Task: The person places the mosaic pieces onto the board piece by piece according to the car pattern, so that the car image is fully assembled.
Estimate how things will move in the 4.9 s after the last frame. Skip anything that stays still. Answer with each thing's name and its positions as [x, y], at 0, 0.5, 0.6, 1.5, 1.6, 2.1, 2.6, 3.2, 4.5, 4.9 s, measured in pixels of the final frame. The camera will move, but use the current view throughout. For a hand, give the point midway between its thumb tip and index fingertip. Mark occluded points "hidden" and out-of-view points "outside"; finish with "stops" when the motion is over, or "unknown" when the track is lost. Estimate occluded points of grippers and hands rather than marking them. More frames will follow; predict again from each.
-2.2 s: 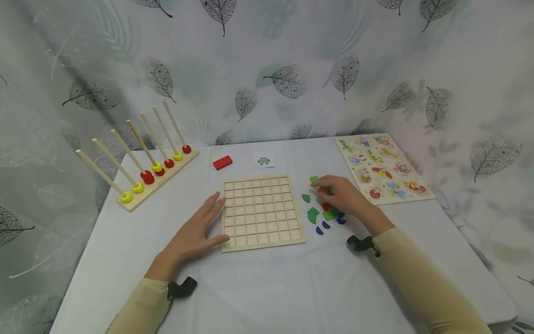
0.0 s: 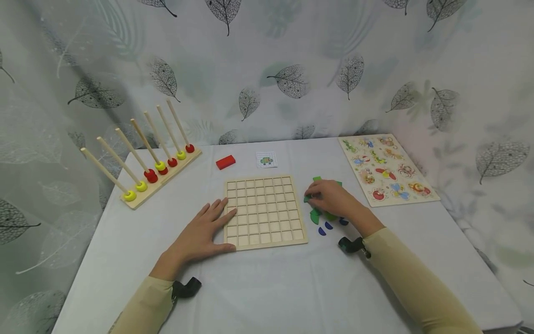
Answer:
dark green quarter-circle tile: [307, 199] [302, 195] [300, 193] [278, 190] [275, 190] [266, 191] [257, 194] [251, 199] stops
right hand: [309, 199] [305, 193] [303, 192] [281, 191] [278, 191] [268, 193] [259, 195] [252, 201] [253, 202] [263, 194]

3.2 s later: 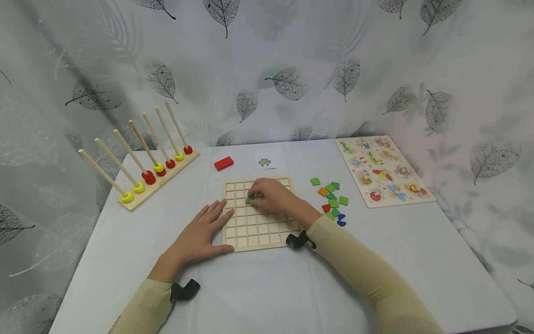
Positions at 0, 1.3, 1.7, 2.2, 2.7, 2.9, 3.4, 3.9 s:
right hand: [250, 202] [251, 203] [261, 195] [278, 187] [294, 181] [301, 178] [311, 175] [317, 177]

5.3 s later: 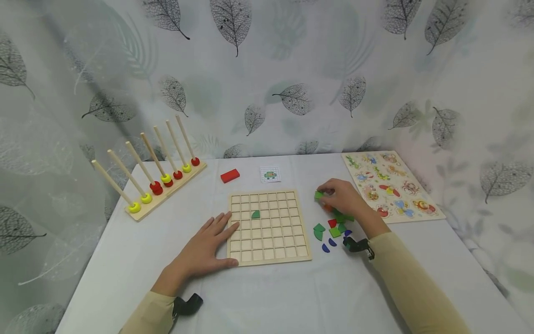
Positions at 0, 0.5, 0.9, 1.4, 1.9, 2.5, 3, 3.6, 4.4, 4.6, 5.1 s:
light green square tile: [319, 196] [316, 194] [312, 193] [304, 194] [297, 195] [290, 198] [282, 199] [274, 205] [266, 211] stops
right hand: [321, 195] [318, 194] [314, 194] [306, 196] [299, 197] [291, 199] [283, 200] [274, 206] [266, 212] stops

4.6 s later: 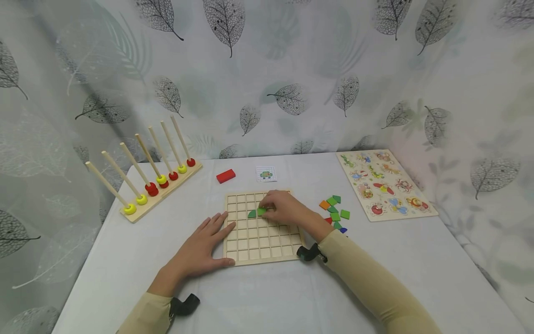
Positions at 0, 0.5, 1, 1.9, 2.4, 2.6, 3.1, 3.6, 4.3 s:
right hand: [262, 213] [262, 214] [262, 214] [273, 208] [286, 203] [290, 201] [299, 198] [316, 195] [336, 191]

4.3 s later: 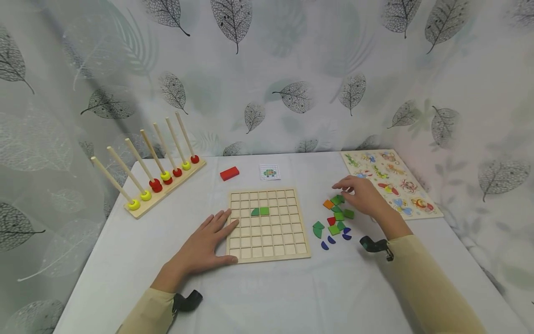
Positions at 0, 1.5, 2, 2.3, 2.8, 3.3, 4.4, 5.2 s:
dark green quarter-circle tile: [340, 198] [343, 197] [343, 197] [342, 195] [335, 191] [322, 192] [305, 191] [287, 195]
right hand: [340, 191] [347, 199] [345, 199] [345, 197] [337, 194] [323, 195] [306, 194] [288, 197]

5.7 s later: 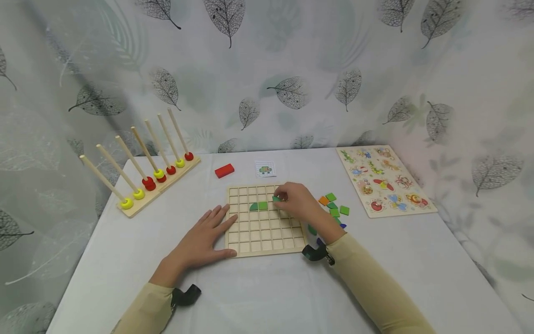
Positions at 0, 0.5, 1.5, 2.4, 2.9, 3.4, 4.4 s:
right hand: [276, 201] [273, 205] [273, 206] [289, 196] [307, 192] [325, 192] [336, 205]

